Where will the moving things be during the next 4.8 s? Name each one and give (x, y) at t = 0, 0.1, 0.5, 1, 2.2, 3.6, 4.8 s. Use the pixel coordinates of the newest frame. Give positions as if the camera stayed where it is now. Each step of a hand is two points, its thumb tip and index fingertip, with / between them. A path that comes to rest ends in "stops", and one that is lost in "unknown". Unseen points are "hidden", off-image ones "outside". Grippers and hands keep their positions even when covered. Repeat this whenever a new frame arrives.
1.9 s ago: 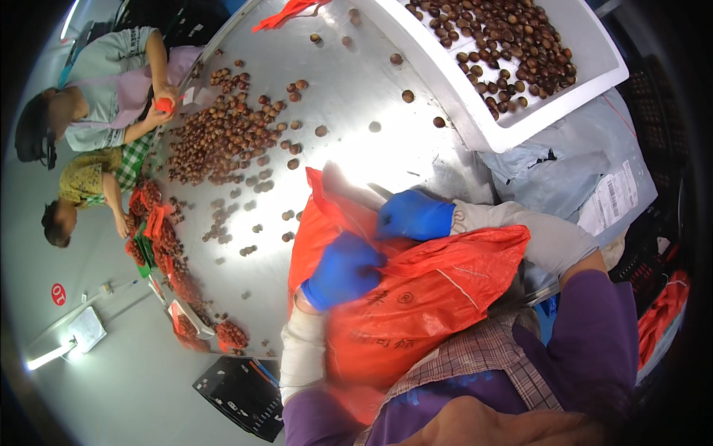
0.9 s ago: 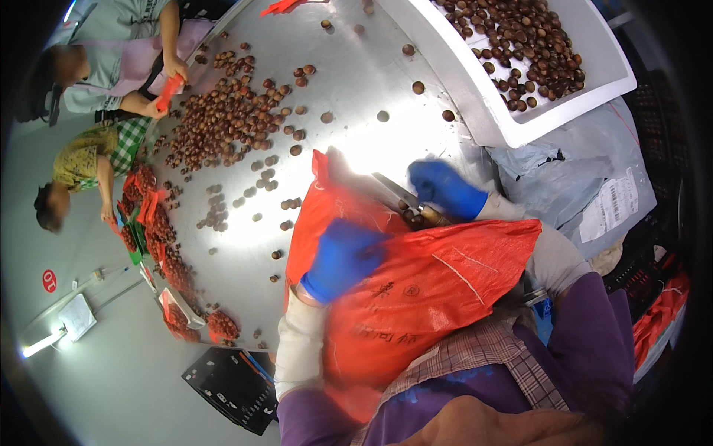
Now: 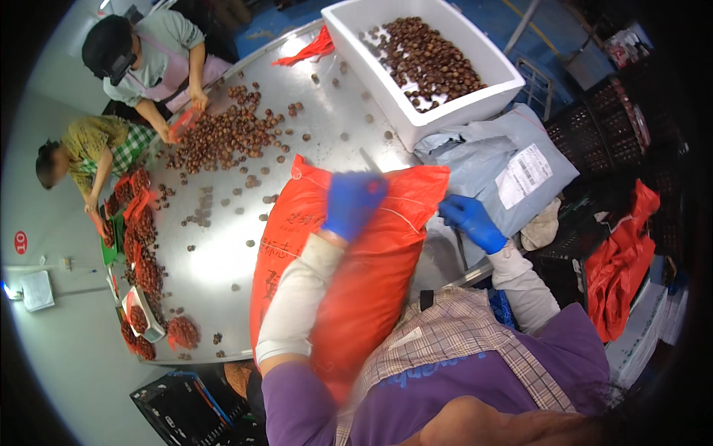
red woven sack of chestnuts: (351, 273) (328, 260) (328, 286) (344, 269) (350, 271) (351, 264) (395, 283)
wooden-handled knife: (373, 164) hidden hidden hidden hidden (402, 195) (402, 235)
white stitching string: (396, 212) (396, 212) (396, 212) (336, 245) (339, 263) (338, 259) (359, 308)
left hand: (386, 188)/(380, 182) (411, 222)/(400, 212) (412, 237)/(401, 238) (390, 226)/(386, 227) (398, 254)/(400, 262) (390, 237)/(389, 236) (401, 215)/(399, 222)
right hand: (442, 208)/(441, 210) (420, 212)/(427, 204) (421, 179)/(424, 189) (390, 197)/(392, 207) (417, 241)/(415, 238) (404, 201)/(398, 199) (417, 239)/(414, 227)

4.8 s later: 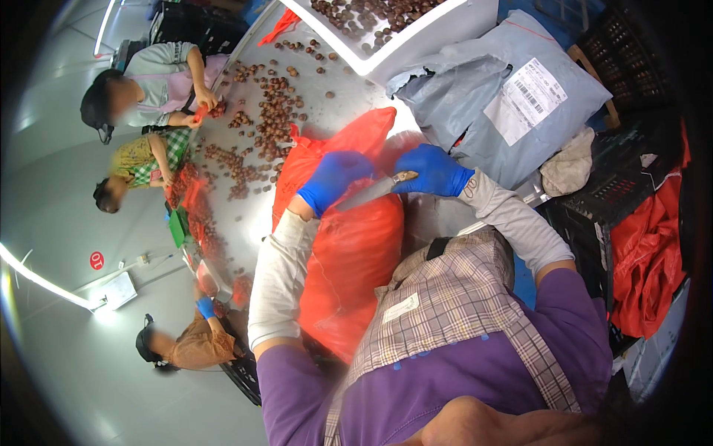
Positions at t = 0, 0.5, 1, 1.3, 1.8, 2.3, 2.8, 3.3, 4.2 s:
red woven sack of chestnuts: (348, 243) (347, 239) (347, 236) (338, 230) (334, 227) (312, 230) (316, 227) stops
wooden-handled knife: (381, 187) (380, 185) (379, 178) (415, 147) (402, 148) (417, 140) (415, 149) (422, 156) (420, 164)
white stitching string: (319, 265) (318, 262) (317, 259) (307, 218) (353, 171) (313, 212) stops
left hand: (369, 170)/(370, 177) (369, 171)/(370, 177) (360, 172)/(363, 177) (281, 124)/(292, 124) (327, 199)/(330, 198) (379, 191)/(377, 185) (391, 195)/(382, 184) (388, 203)/(385, 191) (382, 196)/(380, 192)
right hand: (402, 189)/(399, 176) (400, 186)/(397, 172) (394, 176)/(393, 167) (407, 166)/(412, 151) (390, 171)/(397, 158) (400, 167)/(408, 155) (404, 185)/(410, 176) (403, 196)/(412, 189) (405, 193)/(413, 174)

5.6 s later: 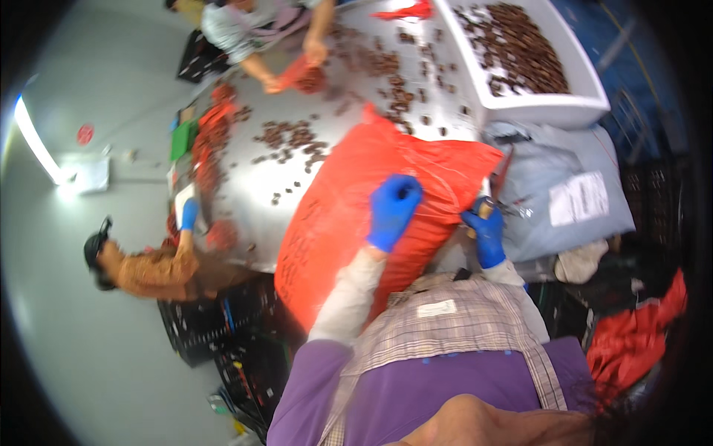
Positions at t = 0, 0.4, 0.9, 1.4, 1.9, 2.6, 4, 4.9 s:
red woven sack of chestnuts: (356, 217) (369, 212) (371, 211) (372, 210) (370, 217) (370, 211) stops
wooden-handled knife: (494, 195) (490, 196) (489, 196) (503, 195) (454, 191) (499, 187) (529, 196) (674, 200)
white stitching string: hidden (377, 196) (378, 195) (380, 190) (383, 191) (380, 190) (402, 188) (644, 174)
left hand: (423, 190)/(421, 189) (449, 213)/(444, 210) (449, 223)/(445, 216) (450, 200)/(443, 199) (430, 200)/(430, 208) (428, 203)/(430, 197) (394, 194)/(386, 184) (345, 119)/(348, 115)
right hand: (465, 215)/(475, 212) (458, 214)/(463, 214) (457, 215)/(462, 213) (472, 212)/(474, 204) (448, 209)/(449, 213) (478, 209)/(476, 213) (518, 193)/(514, 195) (678, 178)/(676, 167)

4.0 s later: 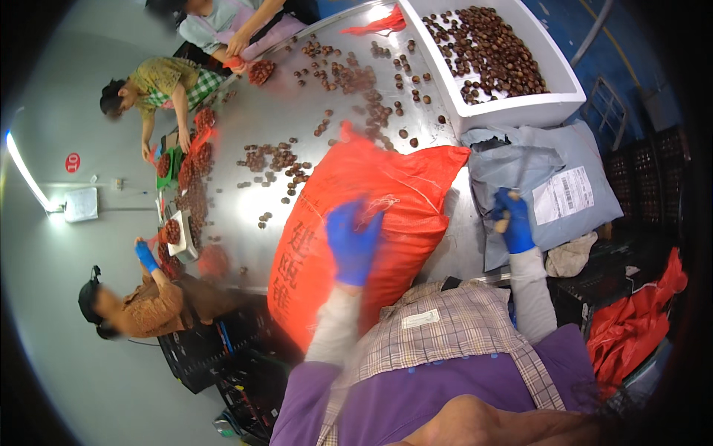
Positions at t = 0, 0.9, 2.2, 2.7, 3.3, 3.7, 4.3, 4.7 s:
red woven sack of chestnuts: (362, 234) (362, 234) (362, 234) (387, 211) (387, 208) (390, 207) (389, 205) (383, 206)
wooden-handled knife: (513, 197) (663, 176) (480, 139) (375, 139) (390, 122) (385, 128) (376, 139) (388, 138)
white stitching string: (382, 205) (628, 156) hidden hidden hidden hidden hidden hidden
left hand: (375, 212)/(366, 203) (322, 142)/(326, 137) (343, 128)/(343, 108) (379, 130)/(379, 128) (381, 123)/(382, 122) (381, 127)/(381, 125) (381, 122)/(384, 117) (376, 115)/(378, 115)
right hand: (501, 195)/(497, 198) (665, 154)/(661, 143) (496, 140)/(494, 126) (388, 140)/(384, 132) (395, 125)/(393, 124) (372, 133)/(363, 129) (381, 141)/(383, 135) (396, 144)/(398, 137)

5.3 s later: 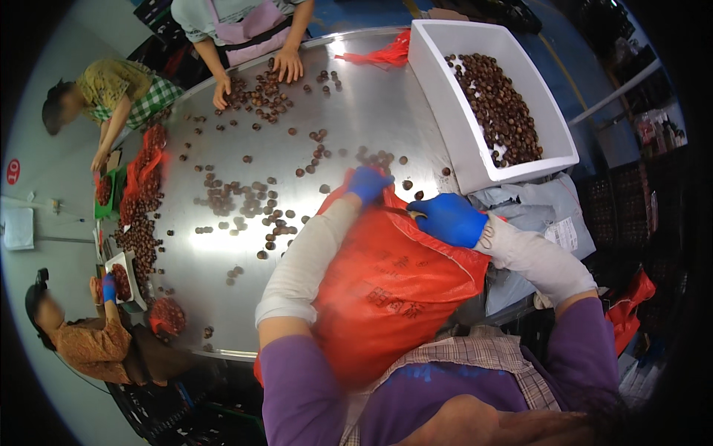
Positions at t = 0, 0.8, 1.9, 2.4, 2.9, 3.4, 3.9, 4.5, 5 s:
red woven sack of chestnuts: (388, 284) (387, 292) (382, 296) (383, 295) (384, 296) (378, 299) (382, 298) (380, 299) (373, 304)
wooden-handled knife: (405, 212) (432, 219) (420, 234) (423, 242) (444, 239) (433, 245) (450, 241) (446, 263) (440, 259)
left hand: (389, 179)/(380, 178) (383, 196)/(378, 192) (378, 222)/(375, 218) (390, 224)/(381, 231) (397, 227)/(388, 231) (405, 245)/(403, 240) (410, 247)/(401, 245) (397, 241)/(393, 249) (409, 261)/(398, 261)
right hand: (419, 218)/(411, 207) (441, 231)/(433, 219) (435, 244)/(427, 233) (438, 254)/(430, 241) (458, 250)/(448, 235) (446, 255)/(441, 249) (468, 256)/(463, 248) (464, 278)/(458, 266) (454, 270)/(450, 261)

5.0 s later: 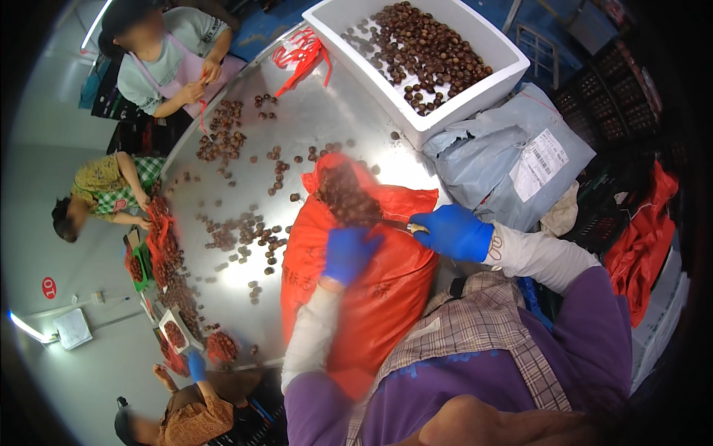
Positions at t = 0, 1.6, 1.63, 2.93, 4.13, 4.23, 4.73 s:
red woven sack of chestnuts: (365, 284) (360, 277) (360, 277) (363, 278) (380, 267) (379, 262) (382, 249)
wooden-handled knife: (403, 226) (429, 235) (429, 236) (509, 183) stops
left hand: (378, 237)/(369, 240) (409, 246)/(396, 247) (410, 245)/(397, 247) (345, 314)/(357, 312) (464, 340)/(469, 337) (465, 343)/(469, 340) (340, 315)/(355, 294)
right hand: (418, 234)/(416, 225) (446, 249)/(438, 230) (445, 250)/(437, 231) (454, 254)/(448, 247) (354, 169)/(357, 173) (379, 172)/(383, 167) (513, 214)/(506, 215)

